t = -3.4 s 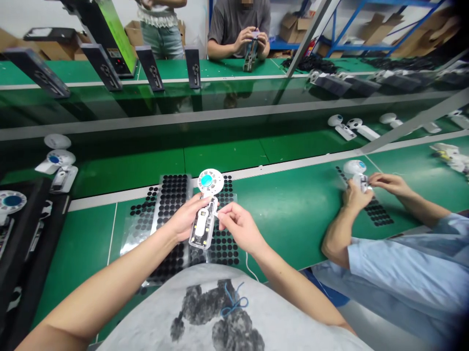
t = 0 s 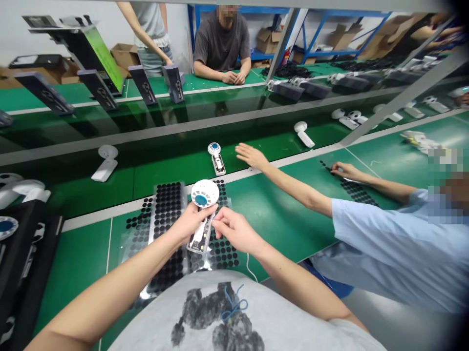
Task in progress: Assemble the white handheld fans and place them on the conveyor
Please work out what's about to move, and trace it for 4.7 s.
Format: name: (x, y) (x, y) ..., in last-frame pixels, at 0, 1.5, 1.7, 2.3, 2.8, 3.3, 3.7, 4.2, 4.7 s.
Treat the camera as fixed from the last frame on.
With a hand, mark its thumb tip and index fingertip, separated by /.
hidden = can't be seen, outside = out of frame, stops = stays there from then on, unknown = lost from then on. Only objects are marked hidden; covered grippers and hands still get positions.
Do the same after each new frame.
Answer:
white handheld fan: (203, 214) (207, 156) stops
white handheld fan: (106, 163) (123, 153) (127, 155) (191, 199) (192, 206) (194, 210) (195, 214) (199, 212) (204, 212)
white charging cable: (248, 261) hidden (233, 217) (237, 246) (240, 254) (244, 255) (240, 253) (245, 257) (252, 258)
left hand: (219, 207)/(217, 203) (143, 155)/(133, 151) (140, 153)/(141, 154) (194, 198)/(203, 197) (198, 211)/(199, 203) (201, 217)/(202, 203) (194, 207)/(205, 206) (193, 204)/(208, 206) (200, 208)/(207, 204)
right hand: (215, 223)/(217, 227) (223, 198)/(227, 208) (223, 197)/(226, 206) (212, 204)/(211, 207) (205, 214)/(206, 218) (207, 221)/(210, 224) (207, 221)/(210, 223) (210, 221)/(212, 224) (212, 223)/(215, 227)

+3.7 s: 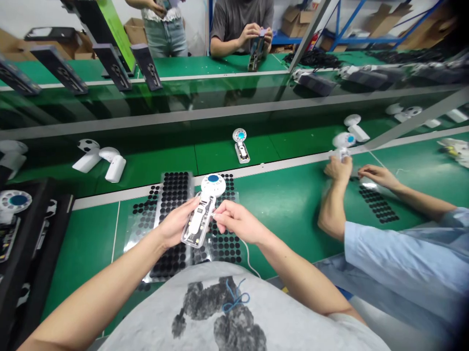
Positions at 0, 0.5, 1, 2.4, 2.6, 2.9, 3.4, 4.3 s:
white handheld fan: (204, 210) (209, 209) (213, 209) (226, 146) stops
white handheld fan: (113, 164) (113, 164) (113, 164) (153, 154) (156, 155) (171, 150) (217, 186) (225, 202)
white charging cable: (248, 254) (254, 261) (261, 262) (248, 214) (245, 216) (247, 222) (255, 247) (259, 253)
left hand: (203, 200)/(213, 200) (201, 197)/(217, 201) (209, 202)/(216, 198) (162, 142)/(156, 144) (159, 149)/(159, 153) (181, 152)/(177, 150) (226, 180)/(223, 187) (230, 201)/(232, 194)
right hand: (215, 217)/(218, 220) (219, 217)/(220, 221) (220, 220)/(223, 224) (238, 189)/(237, 196) (235, 190)/(233, 196) (235, 193)/(234, 198) (232, 200)/(228, 204) (230, 210)/(233, 216)

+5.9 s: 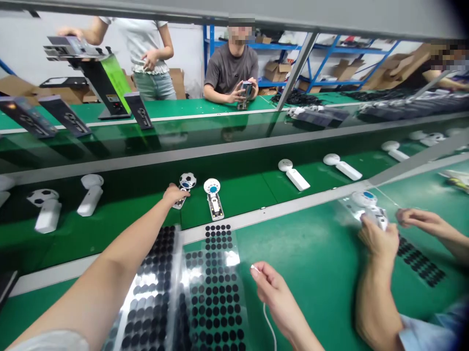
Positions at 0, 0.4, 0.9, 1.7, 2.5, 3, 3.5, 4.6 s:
soccer-pattern handheld fan: (184, 190) (219, 277) outside outside (162, 273) (200, 200) (241, 200) (241, 200)
white handheld fan: (90, 194) (90, 194) (90, 194) (90, 194) (90, 194) (90, 194) (161, 180) outside
white charging cable: (266, 314) outside outside outside outside (251, 301) (249, 296) outside
left hand: (189, 193)/(180, 189) (217, 268)/(219, 248) (213, 269)/(218, 276) (219, 281)/(219, 273) (188, 218)/(188, 227) (207, 193)/(197, 190) (161, 178)/(161, 181) (229, 269)/(231, 254)
right hand: (251, 268)/(253, 276) (236, 287)/(259, 250) (255, 281)/(248, 277) (222, 308)/(218, 324) (238, 276)/(232, 286) (248, 198)/(244, 200) (235, 256)/(233, 269) (235, 291)/(239, 300)

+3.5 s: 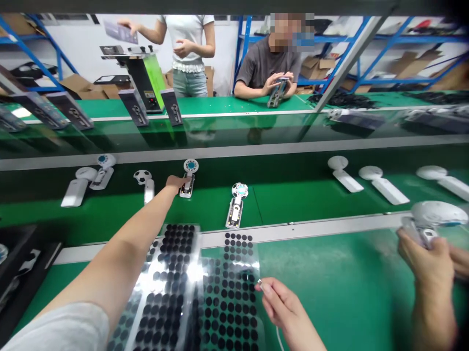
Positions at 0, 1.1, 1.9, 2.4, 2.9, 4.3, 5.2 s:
white handheld fan: (188, 177) hidden (226, 220) (239, 209) stops
soccer-pattern handheld fan: (146, 185) (146, 185) (146, 185) (181, 181) (199, 182) (228, 300) (238, 290)
white charging cable: (278, 333) outside outside outside outside outside outside
left hand: (186, 174)/(185, 176) (262, 300)/(261, 277) (225, 203)/(223, 206) (201, 178)/(196, 178) (208, 185)/(208, 184) (252, 311)/(246, 282) (267, 307)/(262, 287)
right hand: (263, 279)/(257, 291) (266, 329)/(270, 342) (283, 317)/(283, 328) (278, 297)/(278, 312) (281, 295)/(280, 307) (244, 333)/(247, 346) outside

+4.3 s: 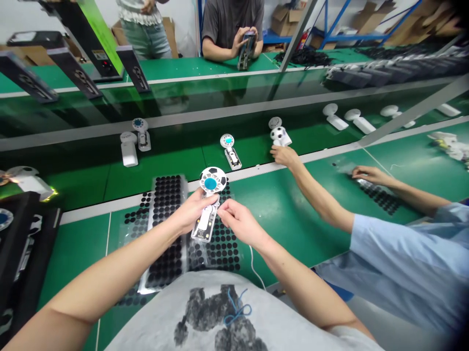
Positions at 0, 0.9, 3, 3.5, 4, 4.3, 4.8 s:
soccer-pattern handheld fan: (209, 203) (247, 182) hidden hidden hidden hidden hidden
white handheld fan: (141, 134) (141, 134) (141, 134) (181, 145) (215, 155) (233, 161) (245, 189)
white charging cable: (252, 260) (264, 253) (298, 217) (283, 198) (272, 183) (287, 225) (295, 258)
left hand: (222, 196)/(219, 190) (227, 185)/(226, 182) unknown
right hand: (219, 211)/(222, 217) (235, 202)/(236, 208) (288, 172)/(282, 166) unknown

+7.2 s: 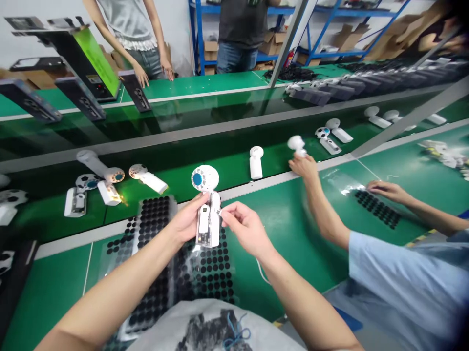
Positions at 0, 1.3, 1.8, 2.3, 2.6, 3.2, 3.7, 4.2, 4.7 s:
white handheld fan: (207, 206) (209, 224) (220, 171) (242, 169) stops
soccer-pattern handheld fan: (148, 178) (148, 178) (148, 178) (189, 162) (211, 161) (309, 239) (347, 252) hidden (345, 234)
white charging cable: (261, 271) (267, 288) (278, 252) (270, 236) (271, 247) (282, 277) (299, 293) (312, 293) (303, 283)
left hand: (211, 196)/(215, 198) (221, 208)/(220, 200) (221, 168)/(215, 166) (190, 169)/(181, 166) (194, 177)/(199, 173) (243, 221)/(239, 202) unknown
right hand: (223, 213)/(222, 217) (225, 227)/(226, 235) (263, 214)/(262, 221) (252, 201)/(248, 206) (249, 203)/(244, 207) (249, 221)/(246, 216) (263, 219)/(258, 223) (266, 228)/(264, 233) (260, 227)/(262, 233)

